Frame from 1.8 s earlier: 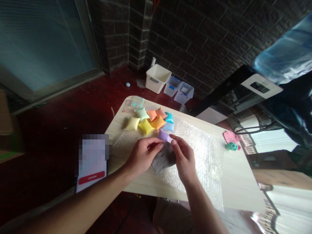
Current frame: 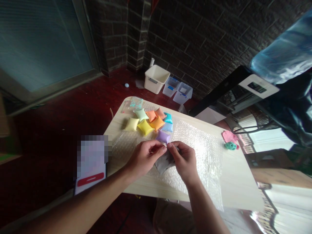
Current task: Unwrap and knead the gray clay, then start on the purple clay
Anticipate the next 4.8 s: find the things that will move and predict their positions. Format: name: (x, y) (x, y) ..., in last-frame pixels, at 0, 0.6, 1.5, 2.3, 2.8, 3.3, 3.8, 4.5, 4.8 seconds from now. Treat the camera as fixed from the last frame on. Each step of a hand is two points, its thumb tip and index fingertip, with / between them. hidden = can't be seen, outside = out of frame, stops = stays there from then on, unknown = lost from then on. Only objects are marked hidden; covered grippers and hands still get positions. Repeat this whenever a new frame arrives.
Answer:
gray clay slab: (165, 161) (167, 155) (168, 155) (168, 154) (168, 155) (167, 157) (165, 160) (164, 161) (167, 159)

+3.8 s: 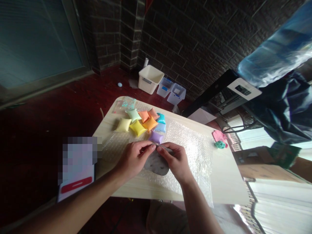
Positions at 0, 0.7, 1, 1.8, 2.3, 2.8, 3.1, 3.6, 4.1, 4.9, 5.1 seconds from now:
gray clay slab: (157, 161) (157, 162) (159, 160) (157, 166) (157, 166) (156, 163) (155, 157) (152, 153) (153, 149) (154, 149) (154, 152)
left hand: (156, 146)/(155, 153) (158, 146)/(159, 148) (160, 147)/(160, 150) (161, 151)/(162, 153) (160, 148)/(158, 157) (157, 145)/(156, 153) (159, 148)/(157, 150) (154, 143)/(154, 143) (153, 140)/(153, 137) (153, 141)/(150, 146) (154, 143)/(152, 147)
right hand: (157, 148)/(157, 150) (159, 147)/(158, 147) (162, 143)/(161, 147) (157, 147)/(156, 150) (158, 147)/(155, 150) (161, 143)/(163, 157) (164, 141)/(160, 147) (159, 145)/(158, 153) (159, 145)/(158, 149) (163, 143)/(161, 152) (163, 143)/(160, 147)

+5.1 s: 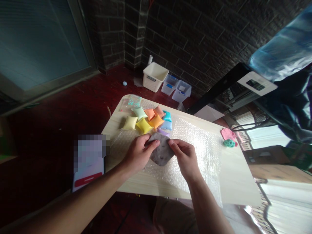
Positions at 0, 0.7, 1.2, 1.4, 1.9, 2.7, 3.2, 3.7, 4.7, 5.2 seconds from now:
left hand: (161, 140)/(158, 144) (163, 143)/(162, 143) (163, 143)/(162, 142) (164, 144)/(163, 144) (161, 140)/(160, 137) (163, 142)/(163, 141) (163, 143)/(163, 143) (164, 145)/(164, 144) (165, 147)/(164, 151) (164, 141)/(162, 146)
right hand: (170, 141)/(167, 145) (172, 139)/(166, 140) (170, 140)/(166, 140) (171, 140)/(167, 141) (168, 142)/(167, 145) (170, 141)/(167, 146) (171, 139)/(169, 145) (176, 136)/(169, 137) (170, 141)/(168, 143) (168, 142)/(166, 144)

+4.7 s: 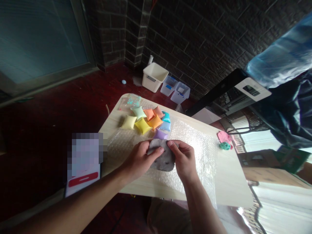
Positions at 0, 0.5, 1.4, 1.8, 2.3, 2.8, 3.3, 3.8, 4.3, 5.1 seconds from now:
gray clay slab: (162, 155) (165, 149) (163, 154) (161, 154) (159, 153) (162, 152) (162, 148) (164, 148) (165, 149) (163, 150)
left hand: (164, 148)/(162, 152) (163, 142)/(161, 147) (165, 144)/(164, 145) (162, 145)/(161, 147) (162, 143)/(161, 146) (165, 149)/(164, 148) (161, 140)/(158, 151) (159, 138)/(163, 146) (164, 143)/(161, 149) (161, 143)/(159, 146)
right hand: (169, 142)/(166, 145) (167, 143)/(165, 145) (166, 144)/(165, 152) (163, 146)/(164, 151) (167, 144)/(165, 150) (170, 142)/(167, 148) (174, 140)/(171, 151) (168, 143)/(164, 144) (166, 144)/(164, 144) (165, 145)/(163, 147)

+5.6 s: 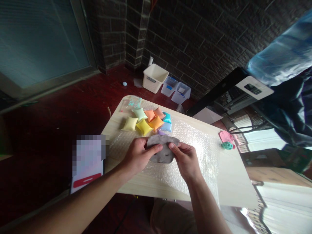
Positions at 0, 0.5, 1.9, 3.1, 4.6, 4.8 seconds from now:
left hand: (165, 145)/(163, 144) (165, 143)/(164, 143) (164, 144)/(164, 143) (162, 142)/(162, 137) (166, 144)/(165, 147) (166, 144)/(166, 145)

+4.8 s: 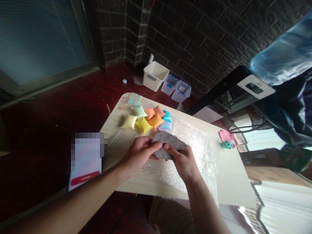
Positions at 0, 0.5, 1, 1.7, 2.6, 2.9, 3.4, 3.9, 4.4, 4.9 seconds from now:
gray clay slab: (167, 145) (163, 145) (164, 146) (157, 142) (163, 142) (168, 140) (169, 141) (168, 143) (165, 144) (161, 140)
left hand: (166, 143)/(166, 143) (165, 144)/(166, 143) (167, 146)/(165, 145) (161, 139)/(160, 137) (167, 146)/(166, 146) (165, 142)/(167, 146) (164, 140)/(164, 148) (168, 147)/(168, 145) (166, 145)/(167, 145) (162, 140)/(162, 143)
right hand: (165, 145)/(164, 144) (165, 146)/(164, 150) (168, 142)/(167, 151) (162, 146)/(160, 151) (163, 146)/(161, 151) (167, 144)/(166, 149) (167, 143)/(167, 148) (166, 144)/(166, 148) (163, 147)/(161, 149) (163, 145)/(160, 151)

